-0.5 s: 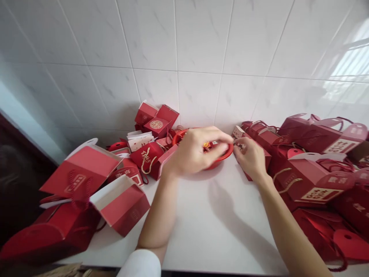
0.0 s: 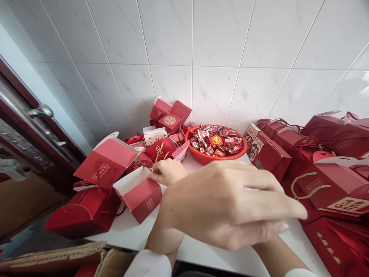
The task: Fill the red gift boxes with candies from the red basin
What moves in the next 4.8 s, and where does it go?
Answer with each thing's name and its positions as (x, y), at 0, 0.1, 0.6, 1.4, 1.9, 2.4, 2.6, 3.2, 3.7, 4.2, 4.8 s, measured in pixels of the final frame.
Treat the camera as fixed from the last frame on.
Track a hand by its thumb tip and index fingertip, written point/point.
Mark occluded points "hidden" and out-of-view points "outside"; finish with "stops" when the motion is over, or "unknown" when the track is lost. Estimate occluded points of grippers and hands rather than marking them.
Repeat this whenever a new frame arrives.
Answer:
small red gable box with double-happiness label: (140, 194) (153, 192) (215, 182) (216, 182) stops
bunch of red-wrapped candies: hidden hidden hidden hidden hidden hidden hidden (223, 137) (226, 136) (227, 135) (231, 134)
left hand: (286, 226)/(318, 242) (273, 207)/(306, 220) (221, 163)/(228, 158) (208, 165)/(218, 163) (213, 148)/(213, 149) (213, 154)/(213, 151) (214, 147)/(215, 142) (219, 139)/(218, 134) (222, 140)/(218, 136) (222, 141)/(219, 137) (205, 143)/(203, 137)

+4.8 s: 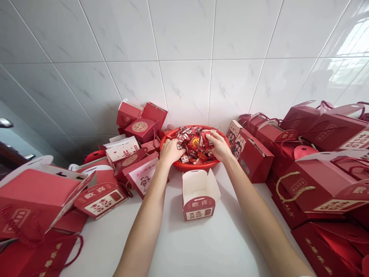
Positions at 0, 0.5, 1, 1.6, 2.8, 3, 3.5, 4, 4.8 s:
bunch of red-wrapped candies: (208, 138) (208, 139) (210, 138) (217, 135) (223, 130) stops
left hand: (182, 150)/(180, 142) (184, 145)/(184, 131) (186, 144)/(189, 132) (198, 164)/(203, 157) (201, 164)/(203, 161) (205, 165)/(206, 163) (202, 154)/(205, 156) (200, 151)/(201, 155) (204, 146)/(203, 150)
right hand: (204, 134)/(203, 132) (206, 133)/(204, 131) (207, 134)/(206, 132) (213, 129)/(212, 128) (220, 124)/(222, 124) (220, 124)/(221, 124) (223, 123)/(223, 122) stops

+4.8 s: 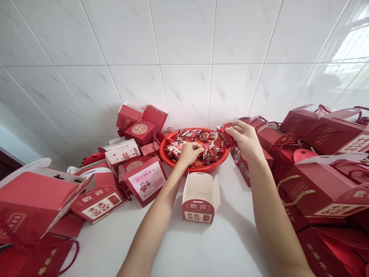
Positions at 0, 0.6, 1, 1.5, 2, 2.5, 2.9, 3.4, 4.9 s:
bunch of red-wrapped candies: (225, 134) (220, 139) (218, 139) (218, 139) (213, 139) (220, 136) (231, 131) (235, 130) (234, 132)
left hand: (204, 149)/(203, 153) (198, 143)/(200, 141) (203, 146)/(205, 141) (199, 146)/(201, 139) (218, 150)/(215, 154) (214, 157)/(216, 160) (210, 164)/(208, 163) (209, 166)/(206, 162) unknown
right hand: (224, 128)/(224, 127) (217, 134)/(216, 134) (214, 135)/(214, 135) (215, 136)/(215, 135) (211, 134)/(209, 132) (216, 130)/(216, 129) (229, 124)/(229, 123) (235, 123)/(233, 123) (232, 126)/(231, 125)

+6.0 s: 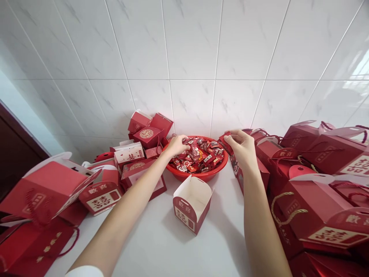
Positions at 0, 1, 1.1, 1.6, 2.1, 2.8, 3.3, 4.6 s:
left hand: (189, 148)/(189, 142) (198, 153)/(198, 148) (197, 152)/(197, 147) (188, 152)/(190, 150) (189, 155)/(196, 155) (198, 162)/(200, 161) (191, 147)/(191, 150) (206, 158)/(215, 154)

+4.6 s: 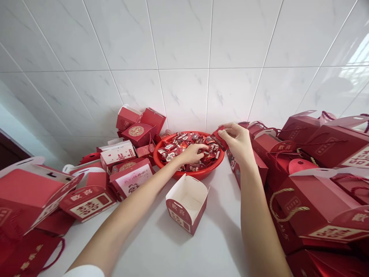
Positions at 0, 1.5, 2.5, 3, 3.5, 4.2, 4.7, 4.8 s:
small red gable box with double-happiness label: (187, 203) (187, 203) (187, 203) (190, 209) stops
bunch of red-wrapped candies: (220, 137) (220, 139) (214, 137) (197, 168) (188, 211) (188, 211) hidden hidden
handful of red-wrapped candies: hidden (207, 156) (193, 175) (187, 213) (187, 213) (187, 213) hidden hidden
left hand: (202, 155)/(211, 150) (208, 162)/(207, 159) (193, 173)/(202, 173) (177, 200)/(183, 198) (166, 224)/(182, 193) (165, 229)/(183, 204) (180, 213)/(182, 193) (181, 212)/(185, 189)
right hand: (218, 131)/(218, 130) (217, 132)/(217, 131) (206, 137)/(207, 135) (189, 166)/(189, 169) (179, 180)/(175, 186) (191, 214)/(192, 194) (191, 208)/(188, 193) (192, 209)/(186, 203)

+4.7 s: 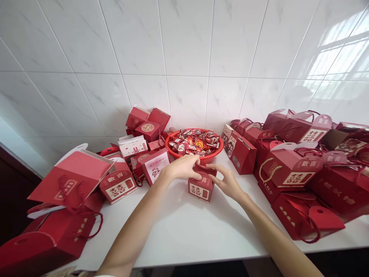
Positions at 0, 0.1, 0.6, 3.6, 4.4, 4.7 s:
small red gable box with double-happiness label: (202, 184) (202, 184) (211, 183) hidden hidden hidden
red gift box with red rope handles: (74, 179) (74, 179) (74, 179) (74, 179) (108, 179) (193, 182)
left hand: (200, 179)/(198, 168) (200, 179)/(200, 166) (214, 176)/(205, 174) (127, 139)/(115, 132) (126, 146)/(130, 154) (197, 159)/(202, 168)
right hand: (208, 175)/(203, 167) (209, 174)/(203, 173) (207, 184)/(209, 172) (242, 195)/(236, 181) (211, 176)/(208, 170) (200, 170)/(208, 160)

